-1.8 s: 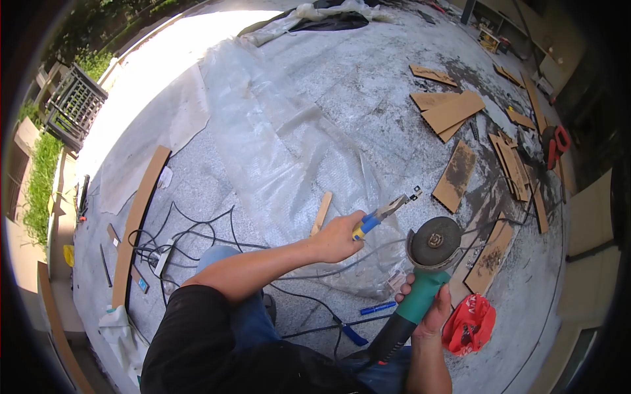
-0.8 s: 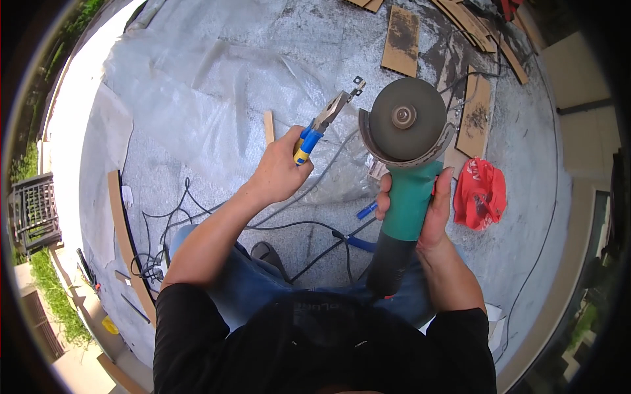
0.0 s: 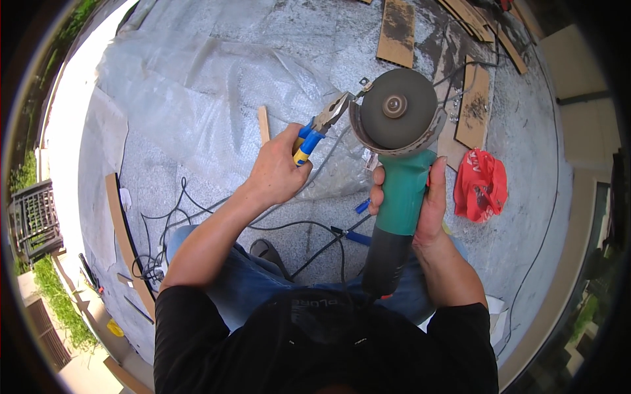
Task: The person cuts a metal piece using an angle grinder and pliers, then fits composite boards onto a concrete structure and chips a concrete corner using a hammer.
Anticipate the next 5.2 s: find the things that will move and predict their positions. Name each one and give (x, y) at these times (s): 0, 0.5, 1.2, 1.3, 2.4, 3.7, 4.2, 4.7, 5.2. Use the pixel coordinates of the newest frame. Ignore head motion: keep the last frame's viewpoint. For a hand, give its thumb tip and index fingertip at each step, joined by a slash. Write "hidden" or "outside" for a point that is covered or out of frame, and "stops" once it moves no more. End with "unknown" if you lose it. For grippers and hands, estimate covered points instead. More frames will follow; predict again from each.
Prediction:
right hand: (448, 158)/(381, 158) (441, 155)/(381, 159) (434, 155)/(377, 159) (433, 155)/(377, 159) (429, 155)/(372, 161) (428, 152)/(374, 157) (441, 149)/(382, 154) (439, 150)/(383, 153) (436, 150)/(382, 153)

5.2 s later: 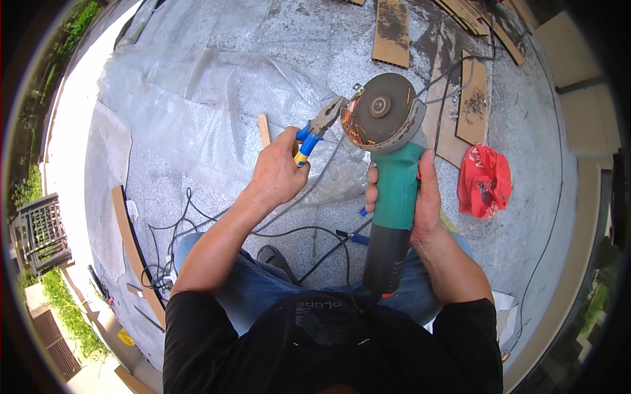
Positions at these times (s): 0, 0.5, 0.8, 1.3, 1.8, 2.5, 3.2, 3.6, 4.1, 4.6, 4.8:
blue and yellow pliers: (313, 134) (313, 130) (313, 130) (304, 121) (312, 128) (298, 116) stops
small metal clip: (358, 92) (359, 89) (360, 90) (347, 77) (357, 87) (346, 74) (349, 89) (348, 89) (350, 93) stops
left hand: (301, 162)/(298, 139) (301, 159)/(294, 141) (299, 157)/(294, 137) (293, 152)/(285, 130) (301, 157)/(295, 135) (285, 147)/(280, 124) (263, 140)/(260, 116) (263, 140)/(259, 119) (268, 141)/(261, 121) stops

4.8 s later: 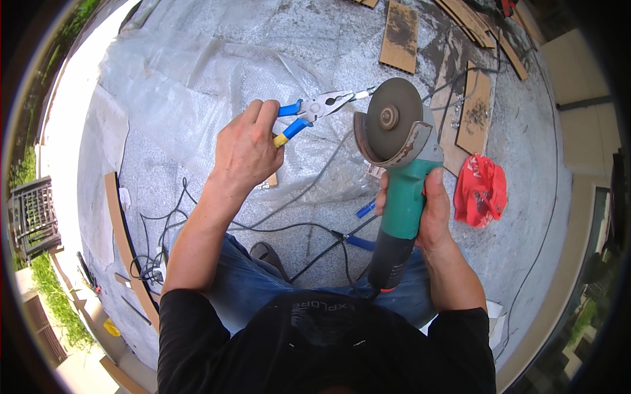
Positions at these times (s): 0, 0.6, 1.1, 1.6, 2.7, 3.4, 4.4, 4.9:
small metal clip: (365, 93) (367, 91) (367, 86) (363, 80) (372, 88) (368, 84) (372, 92) (369, 94)
left hand: (279, 135)/(273, 114) (284, 136)/(277, 112) (282, 134)/(279, 108) (279, 135)/(280, 111) (288, 140)/(290, 113) (286, 139)/(287, 109) (288, 139)/(289, 115) (286, 138)/(287, 115)
right hand: (441, 166)/(392, 163) (448, 161)/(389, 166) (444, 160)/(383, 166) (435, 160)/(374, 170) (450, 159)/(388, 159) (446, 159)/(386, 163) (450, 156)/(392, 156) (452, 154)/(399, 157)

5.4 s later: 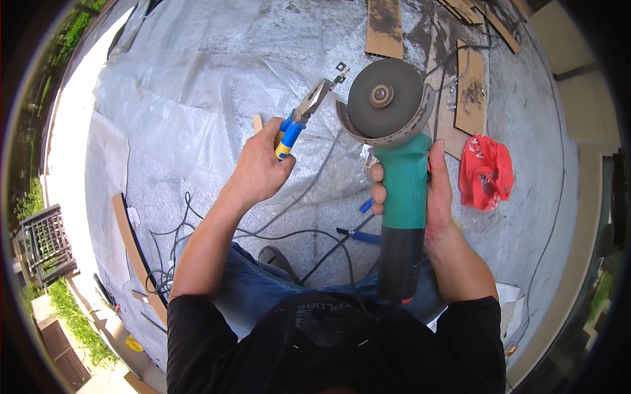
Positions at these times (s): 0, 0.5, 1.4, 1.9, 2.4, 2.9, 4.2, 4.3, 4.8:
blue and yellow pliers: (296, 123) (303, 126) (294, 118) (308, 136) (312, 137) (308, 131) (303, 123) stops
small metal clip: (341, 73) (353, 83) (330, 64) (338, 76) (353, 84) stops
left hand: (287, 156)/(283, 136) (287, 155)/(284, 131) (289, 156)/(290, 137) (307, 188)/(311, 170) (303, 172)/(302, 154) (293, 161)/(291, 139) (285, 151)/(283, 128) stops
right hand: (442, 142)/(379, 147) (439, 140)/(382, 147) (439, 141)/(376, 151) (460, 146)/(393, 152) (450, 146)/(383, 154) (446, 145)/(384, 154) stops

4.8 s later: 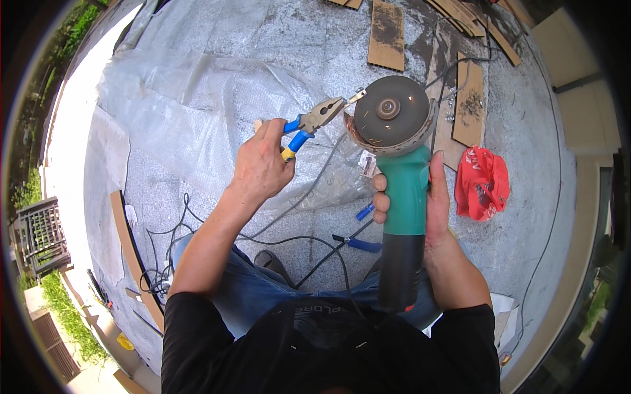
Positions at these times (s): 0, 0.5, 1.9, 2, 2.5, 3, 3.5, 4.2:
blue and yellow pliers: (304, 128) (302, 125) (306, 152) (306, 151) (304, 150) (302, 143) stops
small metal clip: (357, 96) (357, 99) (352, 121) (351, 123) (351, 120) (351, 112) stops
left hand: (285, 154)/(283, 131) (281, 146)/(280, 124) (283, 189)/(289, 177) (284, 188)/(289, 176) (282, 188)/(284, 175) (276, 177)/(277, 162) (274, 174)/(273, 155) (274, 172)/(274, 152)
right hand: (441, 152)/(383, 160) (442, 152)/(386, 160) (432, 162)/(396, 170) (431, 162)/(396, 170) (431, 163)/(397, 170) (435, 164)/(399, 172) (427, 165)/(397, 168) (433, 165)/(400, 168)

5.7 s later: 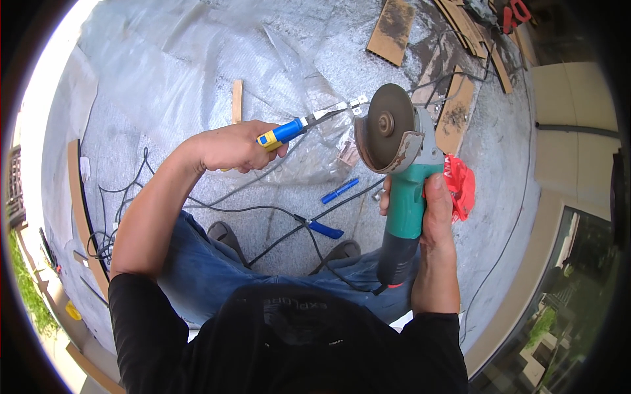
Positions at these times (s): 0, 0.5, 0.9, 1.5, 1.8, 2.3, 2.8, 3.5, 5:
green angle grinder: (406, 186) (403, 185) (403, 184) (397, 174) (397, 174) (400, 174) stops
blue and yellow pliers: (297, 126) (294, 129) (292, 130) (309, 113) (309, 114) (307, 113) (306, 111) (306, 108) (303, 103)
small metal clip: (358, 104) (354, 109) (351, 112) (355, 76) (363, 82) (364, 83) stops
left hand: (260, 168)/(268, 156) (257, 170)/(274, 162) (260, 167)/(275, 163) (291, 147)/(294, 128) (291, 145)/(287, 122) (288, 140)/(287, 118) (285, 136)/(288, 112) (284, 130)/(286, 109) (279, 125)/(283, 100)
right hand: (439, 170)/(400, 165) (436, 172)/(393, 164) (423, 172)/(404, 140) (440, 156)/(383, 150) (440, 154)/(386, 150) stops

